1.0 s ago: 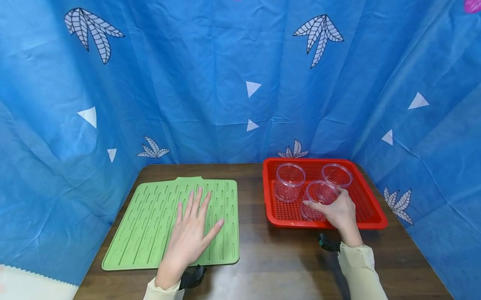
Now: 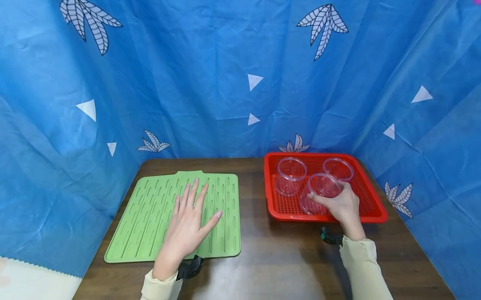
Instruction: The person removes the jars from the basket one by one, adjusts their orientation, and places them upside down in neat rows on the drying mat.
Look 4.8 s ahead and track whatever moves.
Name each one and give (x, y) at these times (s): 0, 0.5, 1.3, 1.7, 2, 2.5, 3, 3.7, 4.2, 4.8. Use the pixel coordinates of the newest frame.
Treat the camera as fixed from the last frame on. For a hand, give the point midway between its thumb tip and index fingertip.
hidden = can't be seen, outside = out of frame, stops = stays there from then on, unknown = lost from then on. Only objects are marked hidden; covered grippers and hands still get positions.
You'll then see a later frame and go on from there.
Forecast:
clear plastic jar: (319, 194) (322, 188) (316, 171) (295, 164) (275, 163) (258, 167) (255, 173) stops
right hand: (327, 188) (330, 183) (316, 166) (293, 160) (274, 159) (248, 165) (238, 170) (234, 174) (244, 188) (276, 167)

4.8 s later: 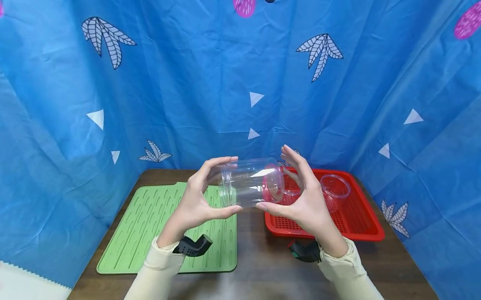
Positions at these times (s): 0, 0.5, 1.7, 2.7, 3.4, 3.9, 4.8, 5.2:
clear plastic jar: (252, 182) (254, 187) (240, 182) (203, 166) (169, 165) (151, 170) (146, 183) (146, 186)
left hand: (235, 185) (236, 188) (217, 189) (151, 225) (122, 259) (124, 264) (124, 263) unknown
right hand: (272, 177) (270, 181) (257, 175) (206, 158) (170, 157) (150, 163) (139, 174) (138, 178)

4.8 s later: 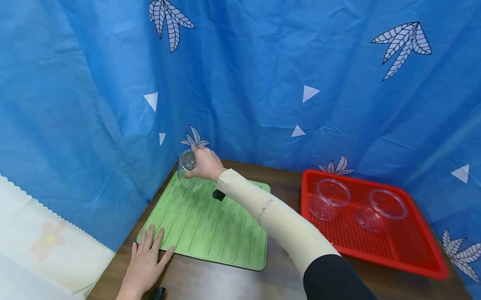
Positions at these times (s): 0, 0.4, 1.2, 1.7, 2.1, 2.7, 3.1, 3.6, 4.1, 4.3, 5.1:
right hand: (185, 160) (182, 163) (182, 164) (180, 165) (181, 164) (185, 159) (195, 149) (233, 135) (278, 129) (297, 131) (349, 150)

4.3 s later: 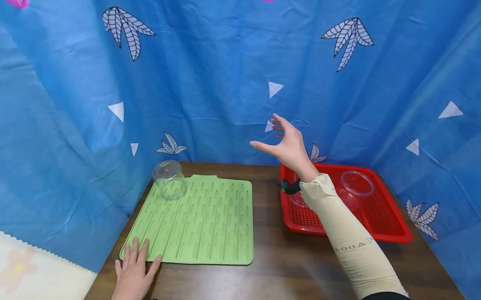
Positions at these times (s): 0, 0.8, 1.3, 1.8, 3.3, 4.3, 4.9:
clear plastic jar: (306, 188) (306, 188) (306, 188) (306, 188) (308, 188) (306, 171) (298, 159)
right hand: (263, 126) (313, 140) (318, 157) (312, 174) (312, 185) (309, 168) (299, 158)

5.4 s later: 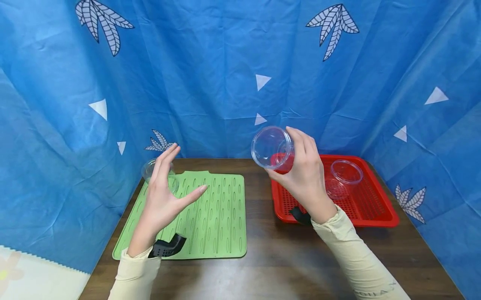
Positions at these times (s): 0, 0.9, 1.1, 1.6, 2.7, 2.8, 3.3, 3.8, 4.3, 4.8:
clear plastic jar: (274, 151) (260, 154) (261, 153) (261, 153) (256, 152) (257, 153) (257, 155) (257, 153) (254, 151) (221, 154)
left hand: (190, 168) (245, 151) (249, 151) (251, 153) (243, 153) (243, 153) (243, 153) (239, 151) (206, 148) (170, 169)
right hand: (277, 148) (253, 151) (251, 149) (252, 148) (286, 141) (286, 141) (280, 146) (280, 144) (276, 143) (233, 142)

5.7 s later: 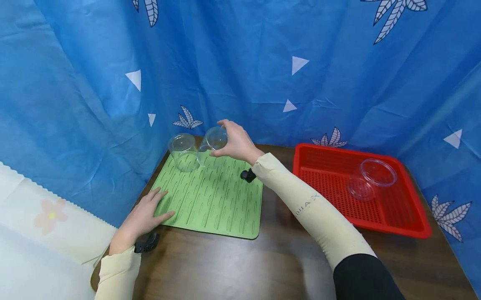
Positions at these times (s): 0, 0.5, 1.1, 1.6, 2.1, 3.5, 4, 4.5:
left hand: (168, 202) (166, 213) stops
right hand: (212, 138) (207, 144) (204, 147) (202, 143) (202, 142) (366, 134) (388, 158) (388, 171)

